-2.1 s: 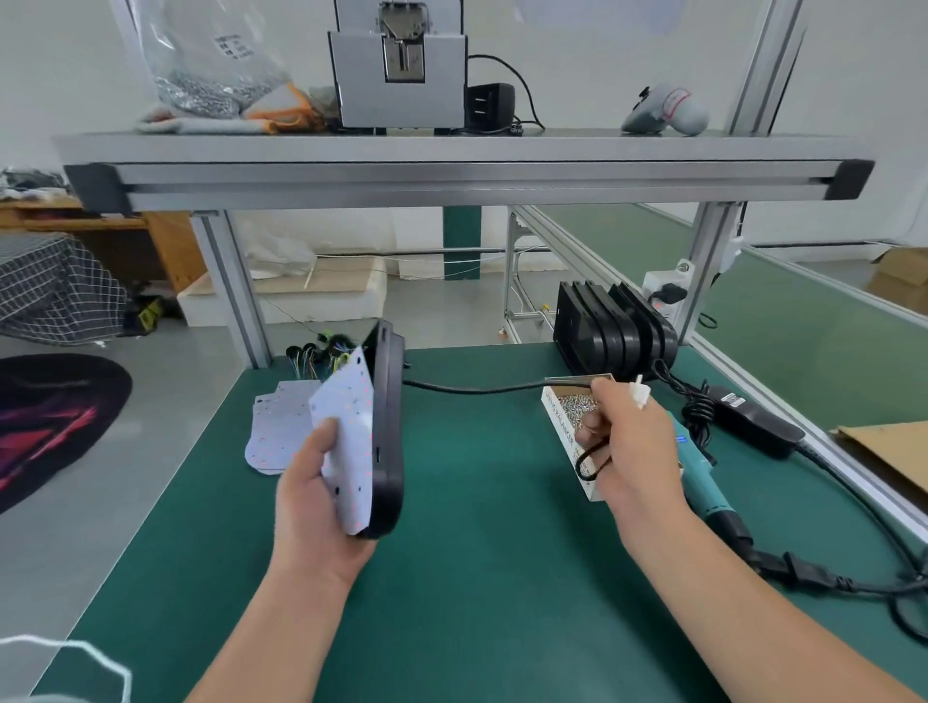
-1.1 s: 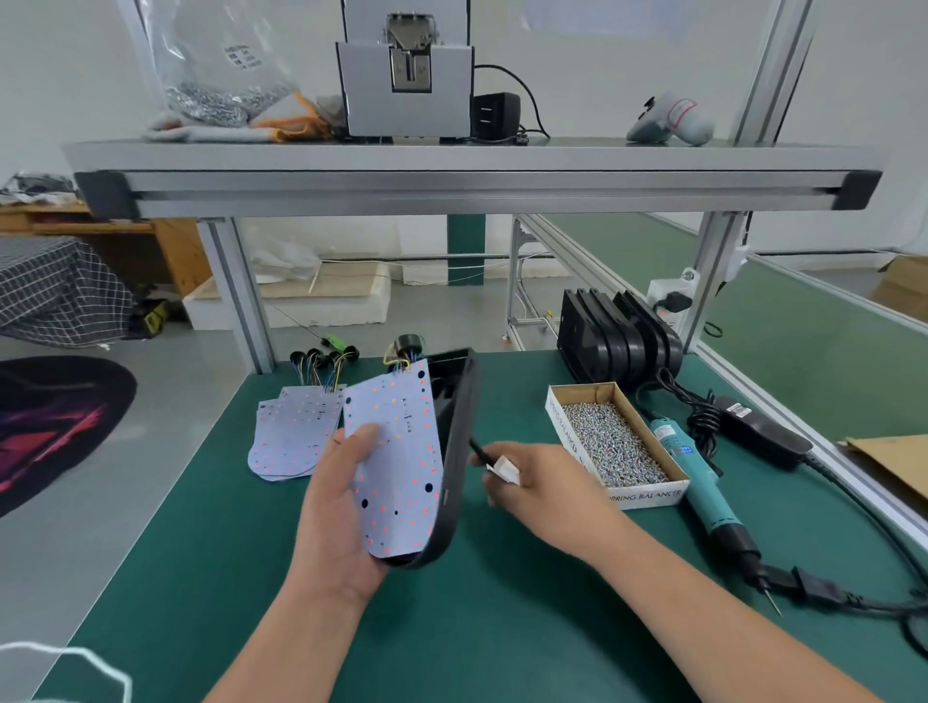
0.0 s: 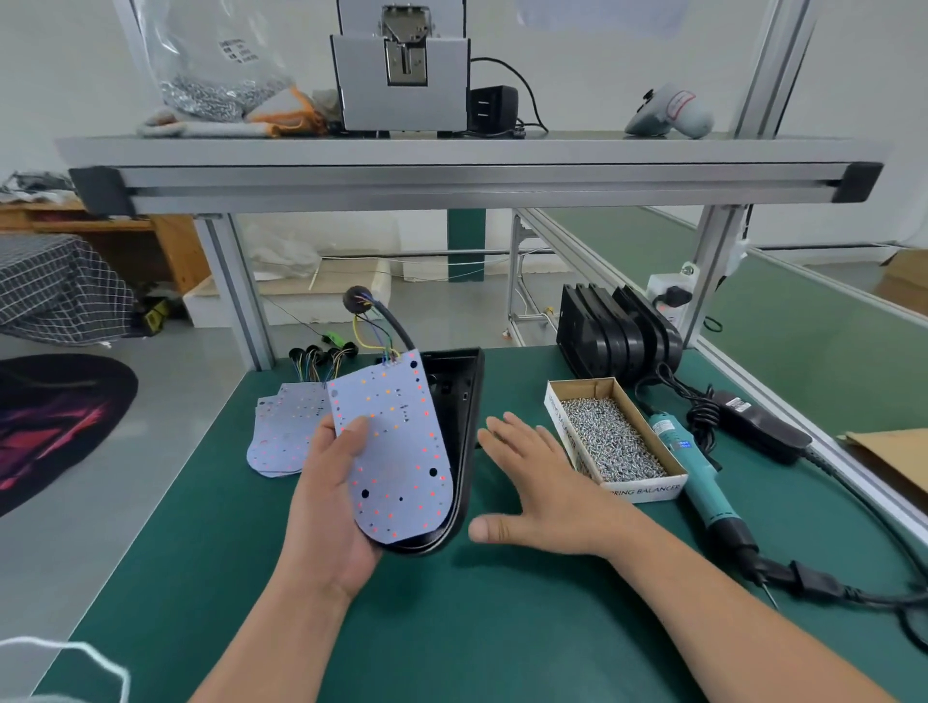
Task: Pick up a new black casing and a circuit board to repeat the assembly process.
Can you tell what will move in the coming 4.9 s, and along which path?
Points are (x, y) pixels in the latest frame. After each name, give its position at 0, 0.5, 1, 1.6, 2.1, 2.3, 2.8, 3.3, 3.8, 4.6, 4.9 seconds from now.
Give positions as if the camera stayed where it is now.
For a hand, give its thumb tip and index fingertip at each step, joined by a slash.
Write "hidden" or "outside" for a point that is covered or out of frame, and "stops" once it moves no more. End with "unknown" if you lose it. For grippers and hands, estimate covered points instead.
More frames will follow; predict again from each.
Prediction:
black plastic casing: (454, 442) (463, 449) (519, 466) (508, 577) (480, 504) (486, 494) (433, 478) (433, 472) (441, 469) (455, 454) (464, 452)
white LED circuit board: (394, 446) (402, 450) (471, 473) (490, 505) (516, 496) (544, 468) (572, 483) (565, 502) (543, 503) (548, 513) (553, 524)
black cable with white connector: (394, 325) (507, 449) (455, 358) (514, 375) (522, 373) (510, 405) (466, 421) (460, 423) (472, 387) (468, 374) (467, 379)
left hand: (364, 424)/(373, 400) (373, 426)/(384, 402) (444, 453)/(453, 430) (482, 476)/(481, 449) (464, 455)/(488, 438) (461, 483)/(459, 440) (409, 489)/(393, 443) (411, 483)/(390, 425) (408, 486)/(390, 416) (425, 443)/(396, 385) (437, 441)/(404, 383)
right hand: (467, 522)/(478, 429) (517, 527)/(522, 482) (511, 511)/(477, 487) (475, 414)/(525, 348) (485, 431)/(521, 347) (537, 397)/(543, 342) (551, 418)/(532, 382) (529, 395)/(510, 406) (534, 347)/(499, 347) (525, 387)/(502, 347) (504, 374)/(481, 355)

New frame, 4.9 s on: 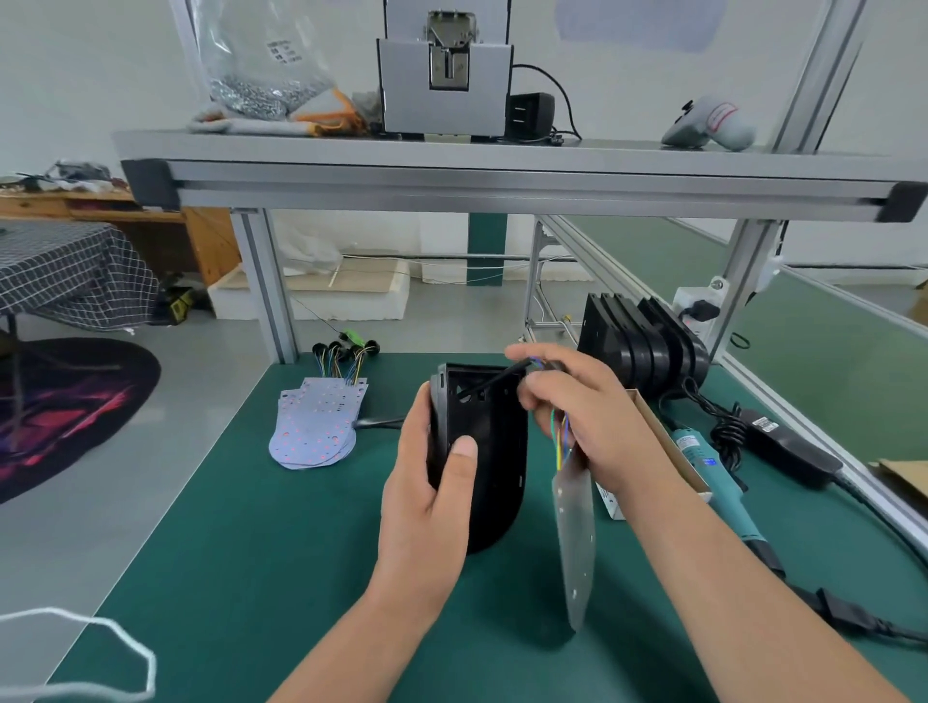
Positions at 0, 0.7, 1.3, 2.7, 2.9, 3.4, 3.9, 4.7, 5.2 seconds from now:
black plastic casing: (487, 455) (491, 467) (480, 473) (469, 448) (475, 448) (477, 455) (481, 452) (482, 453) (484, 443)
white LED circuit board: (574, 533) (575, 529) (548, 540) (540, 549) (543, 549) (542, 552) stops
black cable with white connector: (493, 383) (367, 456) (333, 467) (320, 472) stops
left hand: (462, 443)/(430, 383) (454, 446)/(440, 389) (450, 447)/(443, 395) (461, 445)/(454, 400) (466, 446)/(463, 400) (463, 445)/(461, 397) (466, 447)/(471, 405) (462, 455)/(467, 413) (465, 459)/(470, 419)
right hand: (531, 380)/(507, 360) (509, 390)/(514, 358) (490, 401)/(488, 371) (486, 416)/(492, 413) (493, 420)/(486, 423) (492, 410)/(504, 408) (494, 423)/(494, 449) (486, 432)/(481, 448) (488, 427)/(506, 468)

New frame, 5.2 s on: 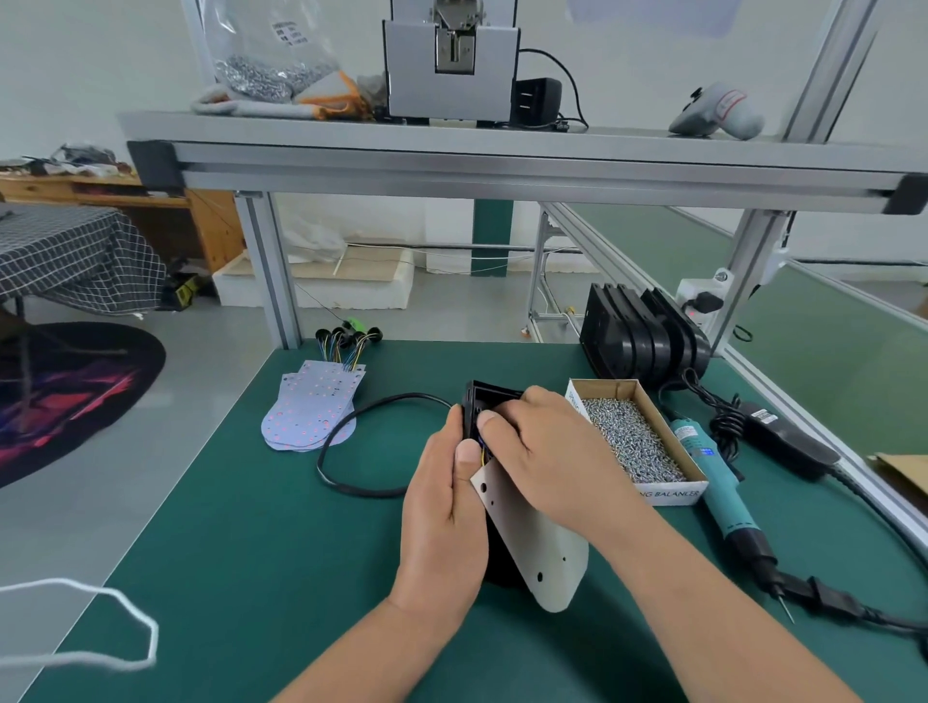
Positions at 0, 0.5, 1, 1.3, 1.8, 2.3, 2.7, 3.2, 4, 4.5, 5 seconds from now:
black plastic casing: (484, 428) (487, 426) (489, 475) (499, 484) (494, 478) (495, 478) (498, 482) (511, 493) (511, 491) (500, 490) (499, 494)
white LED circuit board: (535, 539) (526, 554) (530, 509) (586, 483) (521, 468) (515, 468) (502, 478) (512, 493) (513, 493) (500, 492) (500, 496)
black cable with white connector: (322, 457) (306, 457) (307, 456) (308, 457) (304, 458) (306, 458) (306, 458) (305, 460) (349, 462) (328, 475) (329, 476)
left hand: (465, 442)/(471, 404) (445, 436)/(448, 409) (454, 438)/(469, 425) (453, 439)/(474, 419) (455, 428)/(481, 425) (491, 438)/(484, 421) (481, 450)/(476, 423) (483, 460)/(482, 430) (490, 459)/(488, 433) (478, 457)/(471, 430) (472, 457)/(479, 428)
right hand: (488, 412)/(505, 453) (481, 437)/(508, 400) (495, 512)/(496, 459) (585, 437)/(556, 431) (545, 431)/(546, 372) (546, 427)/(551, 361) (534, 439)/(531, 382) (544, 409)/(536, 388) (541, 470)/(533, 464) (567, 390)/(548, 385) (530, 432)/(531, 418)

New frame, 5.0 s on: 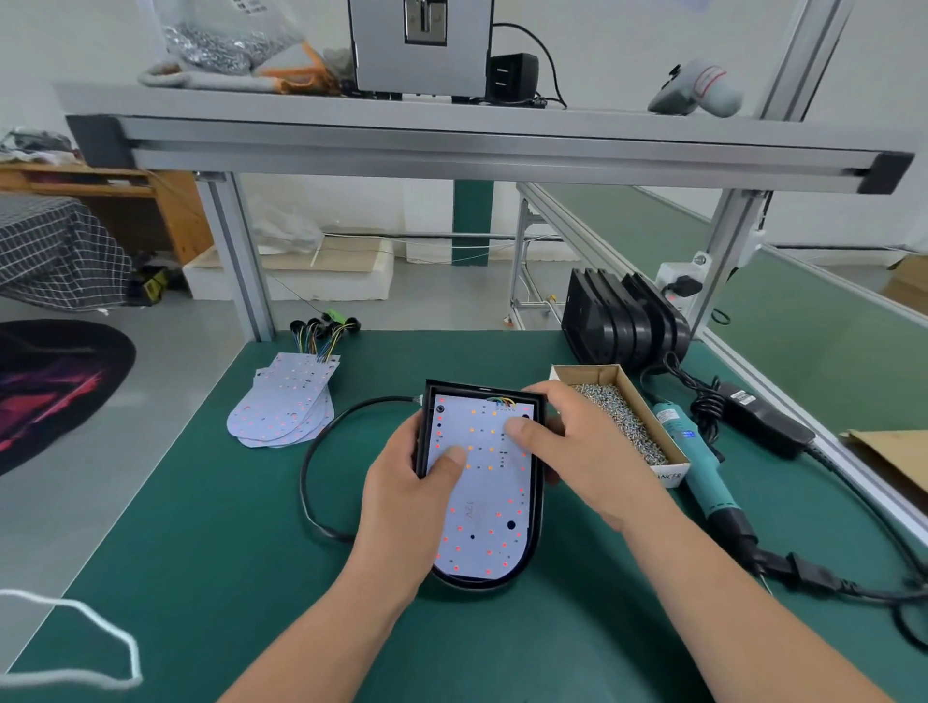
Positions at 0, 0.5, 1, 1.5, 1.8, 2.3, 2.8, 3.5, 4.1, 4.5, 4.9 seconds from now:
black plastic casing: (481, 484) (476, 468) (479, 465) (487, 478) (476, 493) (483, 489) (475, 477) (493, 495) (484, 497) (495, 493) (499, 506)
white LED circuit board: (483, 486) (476, 469) (478, 465) (487, 478) (476, 495) (486, 490) (480, 477) (496, 495) (484, 495) (501, 493) (503, 505)
black cable with white connector: (303, 473) (302, 473) (302, 475) (299, 475) (299, 476) (297, 476) (302, 465) (314, 453) (342, 474) (341, 481) (338, 481)
left hand: (454, 447)/(460, 417) (464, 459)/(458, 412) (460, 457)/(458, 408) (465, 452)/(460, 414) (448, 439)/(454, 425) (450, 438)/(452, 425) (447, 423)/(464, 409) (460, 429)/(490, 420) (454, 425)/(484, 418) (463, 431)/(481, 414) (469, 437)/(486, 423)
right hand: (512, 420)/(513, 406) (502, 457)/(501, 417) (496, 442)/(499, 409) (505, 426)/(501, 412) (496, 427)/(489, 418) (531, 398)/(499, 413) (497, 445)/(495, 468) (521, 448)/(520, 447) (512, 435)/(515, 466) (527, 451)/(523, 449) (525, 456)/(528, 460)

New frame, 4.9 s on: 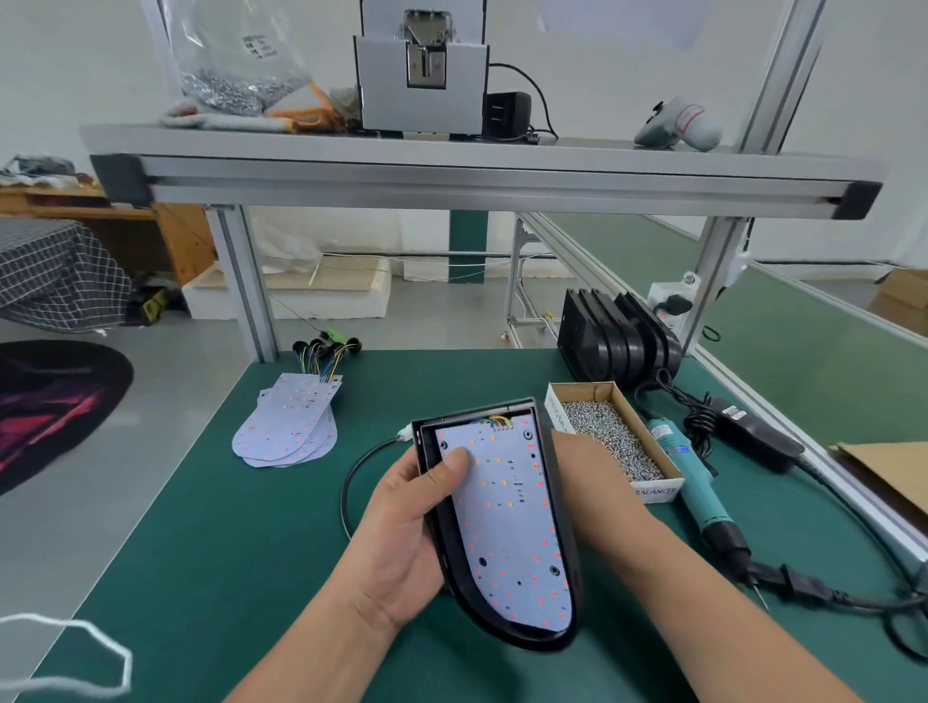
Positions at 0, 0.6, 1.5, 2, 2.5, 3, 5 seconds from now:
black plastic casing: (500, 522) (502, 526) (500, 534) (492, 531) (448, 527) (456, 534) hidden
black cable with white connector: (344, 500) (343, 501) (340, 505) (341, 500) (511, 565) stops
left hand: (471, 455)/(487, 441) (470, 463)/(479, 448) (469, 466)/(483, 450) (459, 465)/(479, 449) (445, 465)/(475, 457) (462, 480)/(488, 465) unknown
right hand: (525, 472)/(527, 477) (524, 476)/(529, 479) (527, 475)/(536, 475) (529, 470)/(531, 475) (497, 446)/(494, 447) (499, 445)/(487, 441) (496, 456)/(485, 431)

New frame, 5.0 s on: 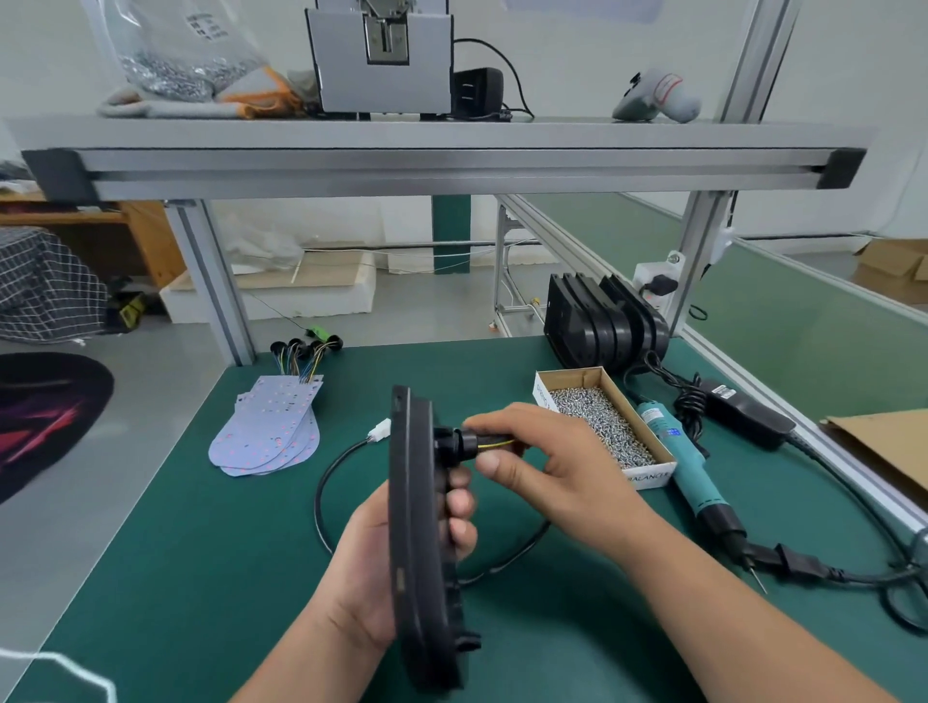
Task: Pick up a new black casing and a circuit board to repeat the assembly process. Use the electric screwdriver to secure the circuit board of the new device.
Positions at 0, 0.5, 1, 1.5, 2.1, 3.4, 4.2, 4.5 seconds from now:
black plastic casing: hidden hidden (434, 541) (423, 534) (499, 530) (506, 542) (477, 553) (468, 552)
white LED circuit board: hidden hidden hidden hidden (503, 530) (509, 543) (475, 558) (468, 556)
black cable with white connector: (505, 564) (503, 564) (496, 569) (491, 565) (293, 526) (288, 530) (320, 540) (320, 540)
right hand: (481, 452)/(470, 426) (473, 459)/(465, 434) (464, 463)/(462, 449) (464, 460)/(458, 450) (518, 428)/(504, 450) (525, 392)/(489, 440) (510, 437)/(535, 467) (657, 415)/(657, 418)

